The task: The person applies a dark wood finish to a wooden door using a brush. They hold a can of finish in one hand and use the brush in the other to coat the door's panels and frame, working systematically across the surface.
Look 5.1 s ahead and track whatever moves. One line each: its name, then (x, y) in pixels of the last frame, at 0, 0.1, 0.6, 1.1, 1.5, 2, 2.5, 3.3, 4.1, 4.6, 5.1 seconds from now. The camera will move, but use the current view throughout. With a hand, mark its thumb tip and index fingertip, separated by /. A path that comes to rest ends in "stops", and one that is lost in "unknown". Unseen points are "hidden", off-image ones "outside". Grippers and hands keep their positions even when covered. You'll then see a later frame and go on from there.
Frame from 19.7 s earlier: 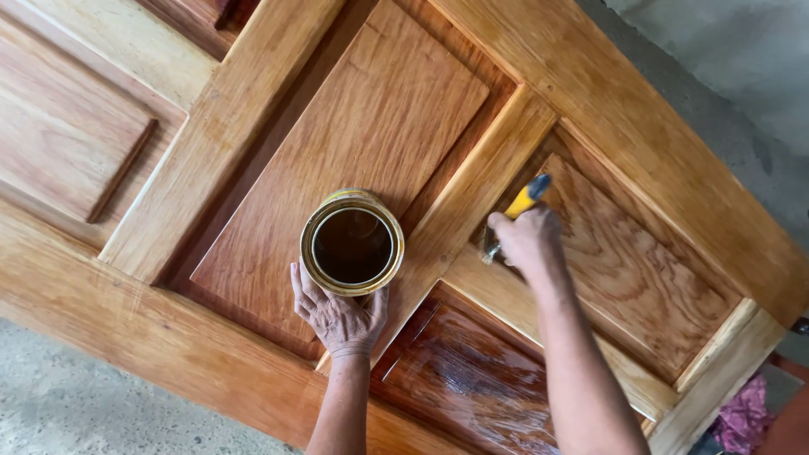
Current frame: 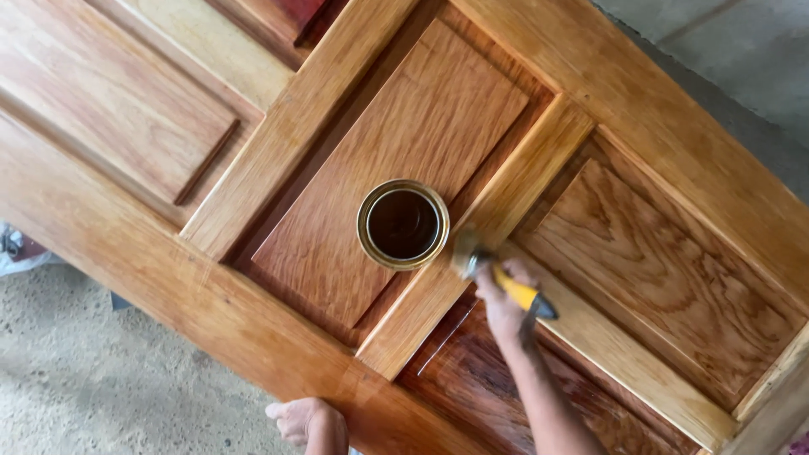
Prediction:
yellow-handled paintbrush: (504, 281) (474, 302) (434, 339) (464, 313) (414, 352) (430, 349) (416, 380) (337, 336) (328, 336) (373, 344) (300, 315)
right hand: (484, 263)/(488, 272) (460, 289)/(465, 296) (416, 331)/(428, 341) (441, 303)/(455, 315) (396, 352)/(413, 358) (410, 351)/(424, 357) (400, 373)/(415, 379) (330, 347)/(344, 350) (323, 354)/(340, 354) (353, 365)/(371, 361) (282, 329)/(287, 331)

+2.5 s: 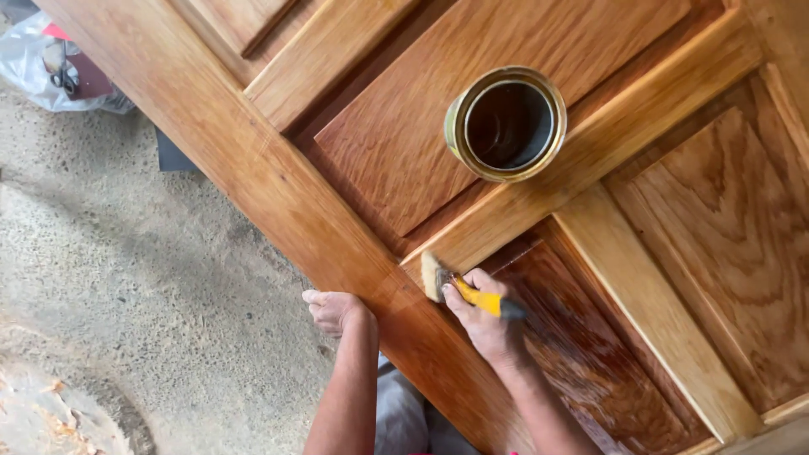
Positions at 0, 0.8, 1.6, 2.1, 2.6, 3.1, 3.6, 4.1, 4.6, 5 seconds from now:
yellow-handled paintbrush: (468, 291) (394, 229) (388, 224) (434, 243) (370, 190) (409, 245) (399, 233) (432, 241) (466, 266) (559, 243)
left hand: (303, 295)/(321, 297) (309, 296)/(322, 296) (309, 301)/(319, 301) (309, 301)/(317, 300) (314, 305)/(322, 302) (311, 304)/(321, 299) (314, 303)/(321, 298) (311, 309)/(321, 298) stops
right hand: (454, 279)/(466, 289) (385, 238)/(397, 246) (378, 240)/(394, 245) (407, 257)/(425, 260) (347, 200)/(352, 203) (399, 253)/(417, 256) (391, 244)/(409, 248) (419, 252)/(439, 256) (441, 260)/(446, 267) (536, 223)/(545, 229)

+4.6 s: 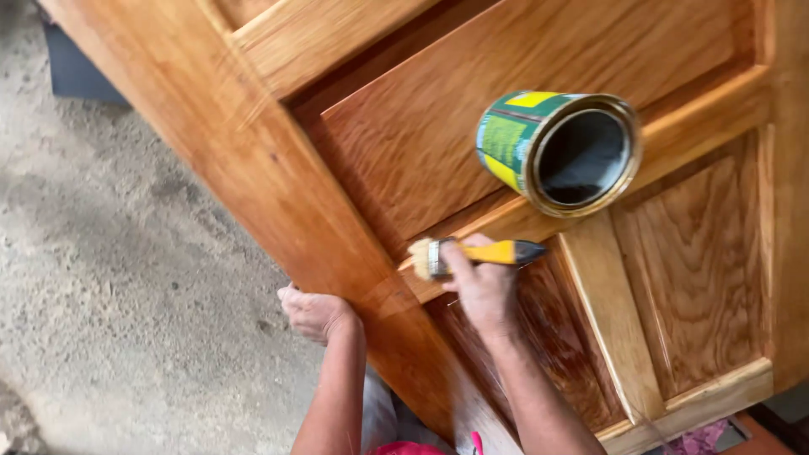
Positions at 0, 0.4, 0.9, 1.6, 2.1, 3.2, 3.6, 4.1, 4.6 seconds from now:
yellow-handled paintbrush: (473, 254) (573, 237) (587, 234) (518, 307) (505, 315) (532, 291) (537, 284) (535, 313) outside
green and yellow can of wood finish: (559, 150) (559, 150) (559, 150) (559, 150) (559, 150) (573, 117) (566, 121) (564, 124) (608, 297)
left hand: (285, 292)/(296, 285) (290, 294)/(303, 287) (296, 287)/(307, 287) (305, 260)/(309, 254) (321, 226)/(282, 214) (581, 171)/(628, 21) (569, 185)/(623, 30) (560, 174)/(604, 41) (595, 338)/(679, 253)
right hand: (446, 245)/(449, 253) (552, 213)/(559, 221) (566, 199)/(559, 211) (509, 301)/(507, 305) (507, 295)/(506, 310) (539, 268)/(523, 267) (546, 261)/(532, 260) (537, 307)/(530, 311) (581, 451)/(569, 450)

